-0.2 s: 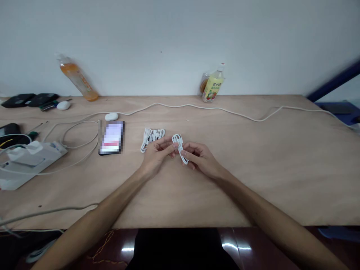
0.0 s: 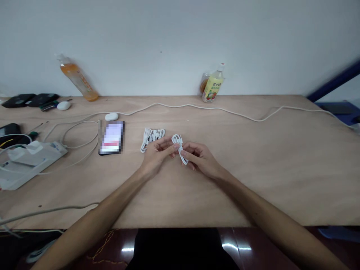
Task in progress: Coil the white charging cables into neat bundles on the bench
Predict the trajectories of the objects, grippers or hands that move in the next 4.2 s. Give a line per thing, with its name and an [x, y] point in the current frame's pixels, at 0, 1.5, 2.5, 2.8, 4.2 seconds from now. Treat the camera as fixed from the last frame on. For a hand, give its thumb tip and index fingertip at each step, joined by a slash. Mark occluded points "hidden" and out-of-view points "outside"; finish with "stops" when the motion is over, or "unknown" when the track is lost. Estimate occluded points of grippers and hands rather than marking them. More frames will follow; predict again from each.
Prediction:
coiled white charging cable: [181, 149] [181, 146] [180, 147] [179, 145] [214, 139]
right hand: [178, 151]/[179, 157] [179, 149]/[176, 156] [180, 146]/[182, 156] [181, 147]/[179, 153] [205, 133]/[211, 134]

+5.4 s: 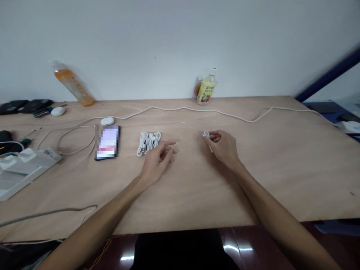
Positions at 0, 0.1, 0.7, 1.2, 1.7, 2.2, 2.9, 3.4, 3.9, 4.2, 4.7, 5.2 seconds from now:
coiled white charging cable: hidden hidden hidden hidden hidden [144, 139] [145, 139] [175, 151] [179, 157] [182, 151] [183, 150] [180, 155]
left hand: [174, 150]/[177, 145] [174, 150]/[177, 145] [172, 152]/[177, 145] [170, 151]/[176, 145] [142, 138]/[139, 132] [146, 139]/[135, 136] [144, 140]/[138, 138] [175, 153]/[173, 143] [180, 160]/[181, 150] [178, 156]/[179, 151] [181, 153]/[180, 148] [178, 151]/[173, 138]
right hand: [203, 136]/[205, 136] [204, 136]/[206, 136] [203, 137]/[205, 137] [214, 132]/[208, 135] [205, 140]/[205, 138] [204, 135]/[208, 135] [195, 145]/[191, 145] [184, 154]/[178, 148] [181, 153]/[178, 154] [185, 148]/[184, 150] [186, 145]/[183, 148] [180, 156]/[178, 157]

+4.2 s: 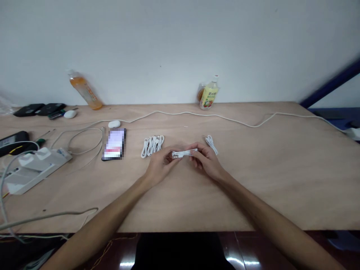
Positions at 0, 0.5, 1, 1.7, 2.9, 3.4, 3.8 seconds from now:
coiled white charging cable: [184, 153] [185, 151] [182, 156] [183, 162] [180, 154] [185, 162] [186, 159]
left hand: [181, 157]/[181, 152] [184, 154]/[183, 150] [180, 153]/[176, 140] [184, 156]/[184, 149] [182, 152]/[184, 148] [186, 161]/[190, 148] [190, 166]/[192, 163]
right hand: [187, 150]/[186, 152] [188, 147]/[185, 150] [182, 157]/[180, 159] [176, 166]/[186, 167] [180, 156]/[179, 154] [184, 150]/[180, 149] [185, 149]/[183, 148]

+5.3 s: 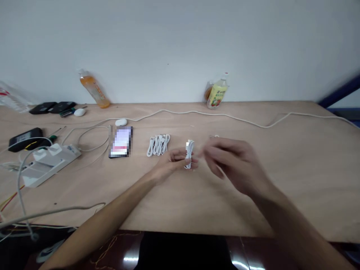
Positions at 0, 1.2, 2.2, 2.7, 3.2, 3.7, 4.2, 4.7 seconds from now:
coiled white charging cable: [189, 154] [190, 156] [185, 155] [185, 155] [183, 151] [183, 149] [184, 152] [184, 153]
left hand: [195, 162]/[194, 156] [192, 159]/[194, 162] [190, 153]/[191, 157] [190, 154]/[192, 159] [189, 152]/[186, 153] [188, 153]/[184, 149] [189, 154]/[186, 151] [189, 154]/[184, 155]
right hand: [197, 149]/[190, 148] [193, 144]/[189, 150] [186, 153]/[185, 156] [185, 154]/[187, 157] [185, 155]/[187, 157] [185, 154]/[189, 156] [186, 154]/[186, 158] [184, 153]/[188, 158]

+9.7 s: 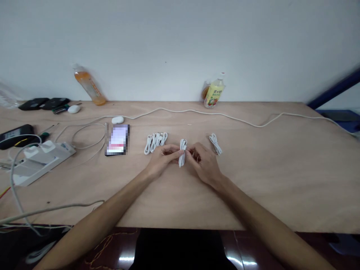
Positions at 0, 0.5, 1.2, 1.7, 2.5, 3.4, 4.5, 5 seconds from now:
coiled white charging cable: [182, 152] [182, 154] [177, 160] [181, 170] [166, 148] stops
left hand: [187, 152]/[184, 154] [186, 153]/[185, 154] [177, 138]/[191, 146] [181, 141]/[200, 170] [187, 148]/[179, 156] stops

